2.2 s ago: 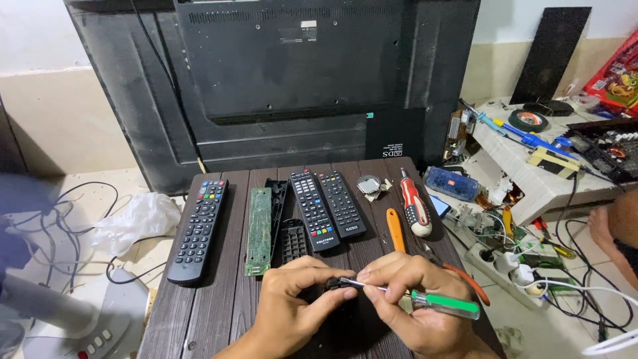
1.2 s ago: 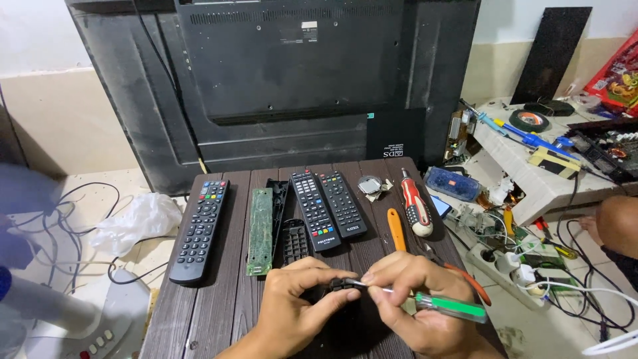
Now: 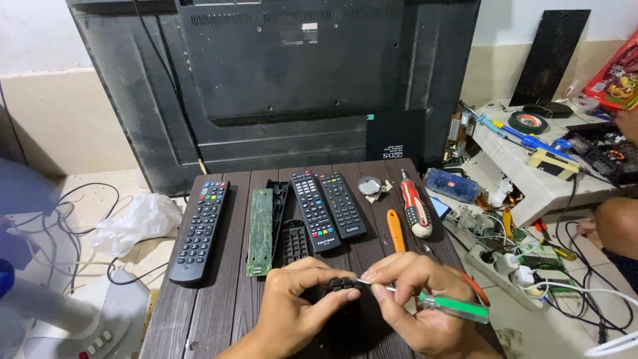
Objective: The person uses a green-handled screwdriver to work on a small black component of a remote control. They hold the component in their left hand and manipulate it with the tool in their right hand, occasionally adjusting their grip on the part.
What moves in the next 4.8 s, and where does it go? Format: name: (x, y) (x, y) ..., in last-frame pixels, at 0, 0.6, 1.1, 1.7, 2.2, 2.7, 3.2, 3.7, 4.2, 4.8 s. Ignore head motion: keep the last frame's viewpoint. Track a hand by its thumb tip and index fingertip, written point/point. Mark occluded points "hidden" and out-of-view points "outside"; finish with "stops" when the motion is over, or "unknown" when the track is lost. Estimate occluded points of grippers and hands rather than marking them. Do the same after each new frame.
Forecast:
green-handled screwdriver: (423, 298) (431, 302) (412, 307) (412, 307) (407, 304) (379, 296) (383, 295) (425, 297) (428, 283) (430, 276)
black rubber remote keypad: (338, 290) (343, 291) (331, 293) (330, 293) (330, 291) (343, 275) (343, 277) (340, 280) (334, 282) (335, 282)
left hand: (359, 293)/(355, 278) (359, 294)/(355, 279) (360, 297)/(357, 280) (359, 296)/(356, 280) (359, 295)/(358, 277) (351, 289)/(340, 244) (354, 290)/(351, 261) (355, 287)/(352, 265) (353, 284)/(348, 269) (350, 286)/(348, 270)
right hand: (377, 285)/(397, 300) (383, 288)/(408, 306) (368, 295)/(390, 312) (367, 295)/(388, 313) (362, 297)/(381, 308) (355, 290)/(363, 258) (365, 290)/(373, 278) (388, 270)/(373, 275) (384, 278)/(407, 285) (385, 274)/(410, 282)

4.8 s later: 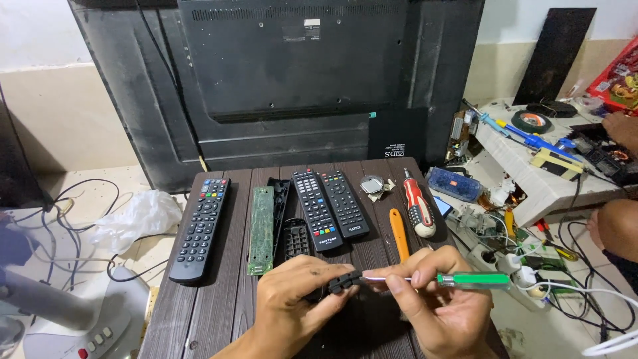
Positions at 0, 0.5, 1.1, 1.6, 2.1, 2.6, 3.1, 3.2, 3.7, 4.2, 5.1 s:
green-handled screwdriver: (438, 279) (433, 282) (434, 285) (434, 285) (433, 286) (432, 286) (433, 287) (433, 288) (434, 287) (431, 290) (430, 284)
right hand: (391, 276)/(417, 285) (388, 278)/(413, 288) (389, 280)/(416, 290) (389, 281)/(416, 291) (387, 280)/(413, 290) (387, 281)/(414, 290) (388, 284)/(415, 294) (390, 281)/(417, 294) (390, 284)/(417, 294) (386, 287)/(411, 298) (388, 285)/(413, 290)

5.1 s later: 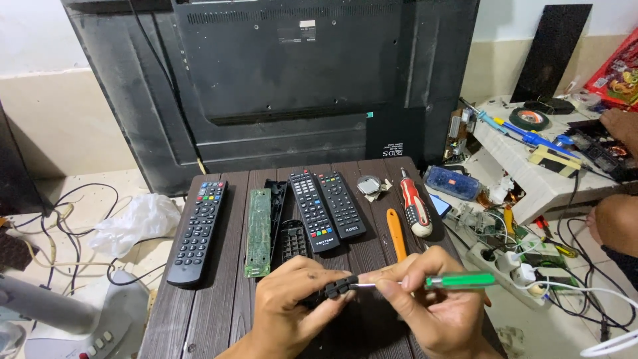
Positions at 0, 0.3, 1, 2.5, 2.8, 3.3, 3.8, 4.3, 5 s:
green-handled screwdriver: (426, 282) (430, 277) (432, 278) (426, 287) (416, 291) (429, 299) (408, 285) (406, 279) (408, 292)
black rubber remote keypad: (335, 288) (336, 291) (336, 290) (344, 293) (345, 293) (354, 284) (351, 279) (339, 274) (345, 270)
left hand: (351, 294)/(350, 280) (352, 294)/(352, 281) (352, 294)/(350, 280) (359, 299)/(359, 283) (362, 300)/(362, 280) (361, 294)/(362, 273) (362, 288)/(360, 270) (352, 281)/(348, 260) (354, 279)/(350, 259)
right hand: (384, 284)/(408, 288) (387, 279)/(414, 284) (387, 278)/(414, 284) (382, 282)/(409, 293) (376, 289)/(401, 298) (389, 290)/(402, 289) (373, 274)/(387, 269) (375, 270)/(386, 264) (376, 282)/(386, 277)

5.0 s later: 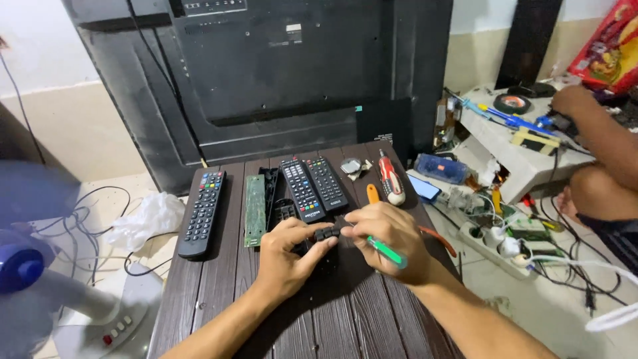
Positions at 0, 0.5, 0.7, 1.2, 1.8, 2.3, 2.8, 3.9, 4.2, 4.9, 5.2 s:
green-handled screwdriver: (373, 241) (386, 245) (395, 236) (388, 241) (373, 238) (372, 237) (372, 237) (368, 241) (372, 240) stops
left hand: (333, 240)/(330, 224) (335, 242)/(332, 226) (336, 245)/(331, 219) (334, 242)/(334, 220) (333, 240)/(336, 228) (334, 241)/(335, 229) (334, 242)/(338, 231) stops
right hand: (347, 236)/(354, 229) (356, 235)/(368, 236) (363, 220)/(383, 231) (354, 232)/(369, 236) (339, 229)/(351, 236) (339, 230)/(351, 237) (337, 231)/(351, 240) (335, 238)/(347, 245) (340, 238)/(353, 244) stops

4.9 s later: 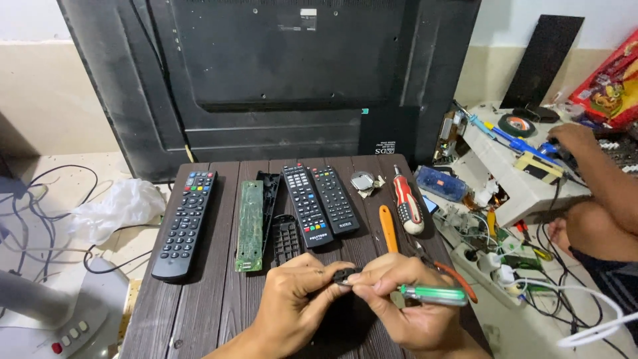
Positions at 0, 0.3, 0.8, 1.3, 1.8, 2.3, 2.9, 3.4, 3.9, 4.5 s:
green-handled screwdriver: (403, 290) (405, 289) (401, 290) (405, 291) (410, 287) (415, 290) (415, 294) (405, 293) (410, 290) (417, 287)
left hand: (349, 284)/(352, 275) (350, 285)/(353, 270) (349, 285)/(353, 269) (349, 284)/(353, 266) (350, 283)/(355, 265) (350, 287)/(346, 244) (345, 279)/(351, 260) (343, 280)/(350, 263) (343, 278)/(350, 262) (339, 275)/(347, 260)
right hand: (362, 288)/(377, 292) (362, 284)/(379, 290) (359, 287)/(375, 290) (363, 286)/(379, 292) (368, 280)/(387, 285) (372, 279)/(386, 286) (374, 285)/(389, 291) (364, 283)/(379, 291) (368, 280)/(385, 288) (375, 275)/(393, 284)

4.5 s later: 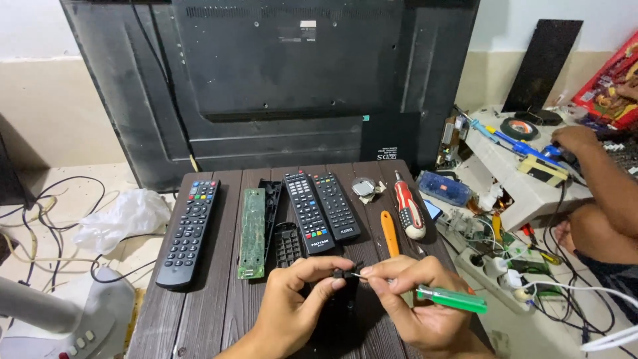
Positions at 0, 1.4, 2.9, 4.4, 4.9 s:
black rubber remote keypad: (344, 279) (344, 284) (343, 285) (338, 290) (338, 292)
left hand: (342, 280)/(349, 264) (342, 283)/(346, 271) (345, 284)/(347, 277) (352, 289)/(347, 279) (355, 292)/(350, 282)

